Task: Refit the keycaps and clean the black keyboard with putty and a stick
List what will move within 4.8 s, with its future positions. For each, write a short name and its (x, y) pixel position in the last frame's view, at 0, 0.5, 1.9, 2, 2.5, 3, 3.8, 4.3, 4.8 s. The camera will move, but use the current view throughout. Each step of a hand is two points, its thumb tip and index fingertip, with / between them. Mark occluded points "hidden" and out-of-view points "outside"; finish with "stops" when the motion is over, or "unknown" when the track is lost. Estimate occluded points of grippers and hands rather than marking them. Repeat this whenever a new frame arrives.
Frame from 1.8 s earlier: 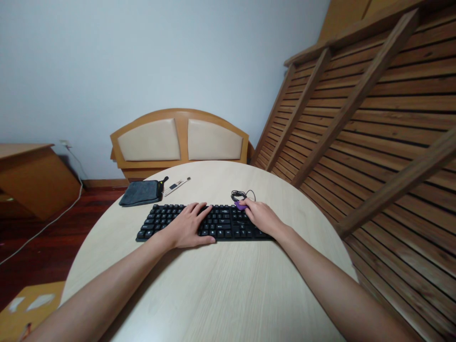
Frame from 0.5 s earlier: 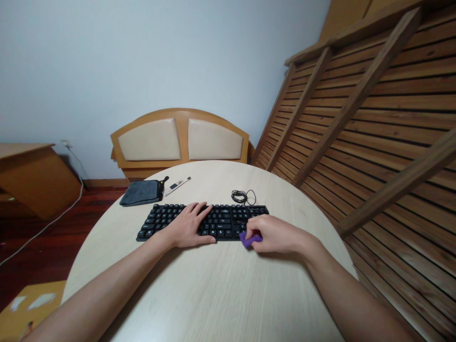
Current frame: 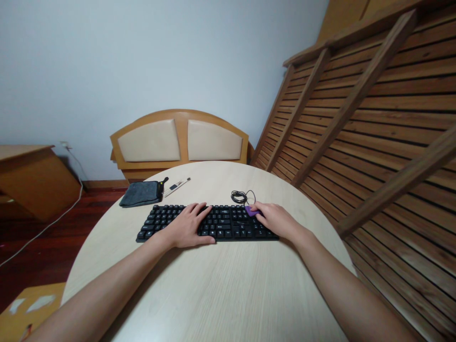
purple cleaning putty: (252, 211) (249, 214) (252, 211) (252, 211) (256, 223) (257, 230) (259, 211) (260, 219) (263, 229)
right hand: (258, 214)/(250, 212) (255, 217)/(247, 217) (256, 214)/(250, 213) (257, 215)/(250, 214) (259, 228)/(252, 228) (260, 237)/(256, 238) (262, 214)/(258, 214) (264, 224)/(260, 226) (268, 238)/(264, 239)

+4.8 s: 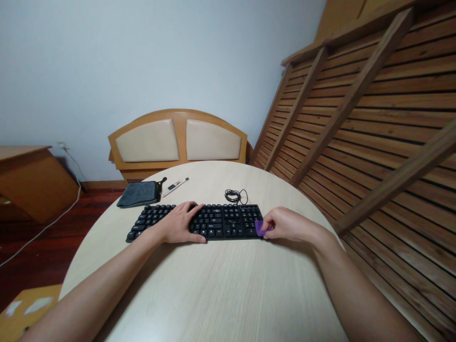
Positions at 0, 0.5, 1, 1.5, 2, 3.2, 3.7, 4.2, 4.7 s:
purple cleaning putty: (261, 228) (257, 223) (259, 223) (253, 234) (243, 208) (253, 202) (249, 212) (253, 224) (254, 218)
right hand: (266, 237)/(262, 238) (262, 228)/(256, 228) (261, 227)/(259, 227) (262, 238)/(255, 241) (249, 211)/(243, 208) (259, 205)/(251, 203) (255, 214)/(248, 214) (257, 229)/(249, 229) (255, 216)/(253, 216)

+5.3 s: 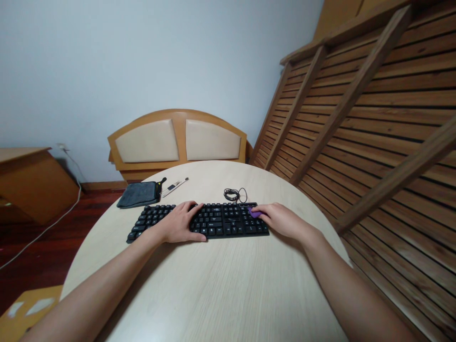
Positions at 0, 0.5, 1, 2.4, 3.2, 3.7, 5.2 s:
black keyboard: (199, 221) (199, 221) (199, 221) (207, 226) stops
purple cleaning putty: (255, 213) (260, 225) (263, 203) (241, 209) (246, 233) (247, 237) (242, 227)
left hand: (205, 240)/(205, 204) (205, 240)/(205, 205) (205, 240)/(204, 204) (214, 249)/(213, 209) stops
right hand: (259, 215)/(249, 214) (266, 229)/(258, 234) (264, 205)/(260, 205) (247, 213)/(238, 211) (253, 235)/(246, 239) (255, 242)/(249, 244) (245, 229)/(237, 228)

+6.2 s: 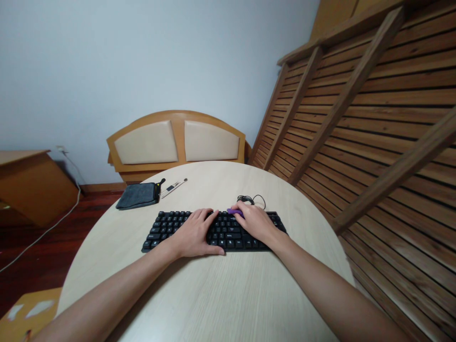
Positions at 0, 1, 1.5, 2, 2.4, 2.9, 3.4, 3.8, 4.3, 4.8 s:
black keyboard: (215, 231) (215, 231) (218, 231) (219, 231) (220, 232) (220, 232) (220, 232) (220, 230) (221, 229) (223, 225)
purple cleaning putty: (234, 211) (236, 244) (270, 188) (278, 191) (276, 189) (282, 187) (288, 191) (288, 195) (284, 189) (290, 193)
right hand: (235, 213)/(232, 210) (235, 239)/(231, 236) (271, 182)/(273, 179) (283, 187)/(278, 187) (276, 188)/(276, 185) (280, 188)/(280, 189) (296, 182)/(292, 187) (291, 192)/(300, 193) (286, 191)/(287, 189) (234, 197)/(235, 191)

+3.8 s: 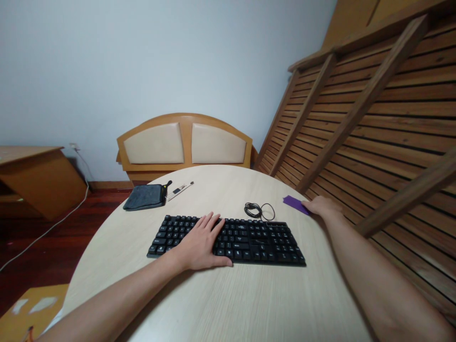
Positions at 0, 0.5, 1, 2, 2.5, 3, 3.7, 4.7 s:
black keyboard: (226, 239) (227, 237) (229, 234) (233, 232) (234, 231) (239, 229) (242, 231) (243, 230)
thin white cleaning stick: (181, 191) (181, 191) (181, 191) (180, 187) (186, 193) (192, 194) (196, 213) (173, 219)
right hand: (300, 202)/(310, 204) (294, 200)/(295, 198) (241, 205)/(242, 198) unknown

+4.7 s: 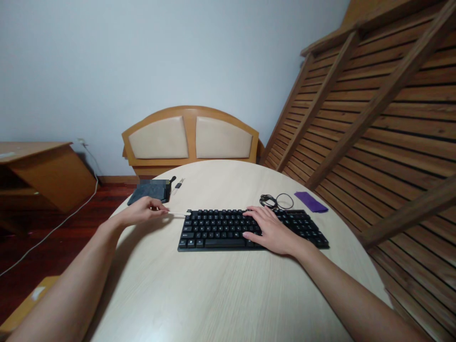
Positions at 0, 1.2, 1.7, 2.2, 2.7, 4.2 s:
thin white cleaning stick: (177, 217) (182, 213) (177, 210) (184, 212) (195, 212) (208, 213)
left hand: (168, 213)/(168, 216) (175, 212)/(175, 215) (175, 209)/(173, 212) (177, 212)/(176, 214) (186, 212)/(186, 213) (197, 213)/(201, 214)

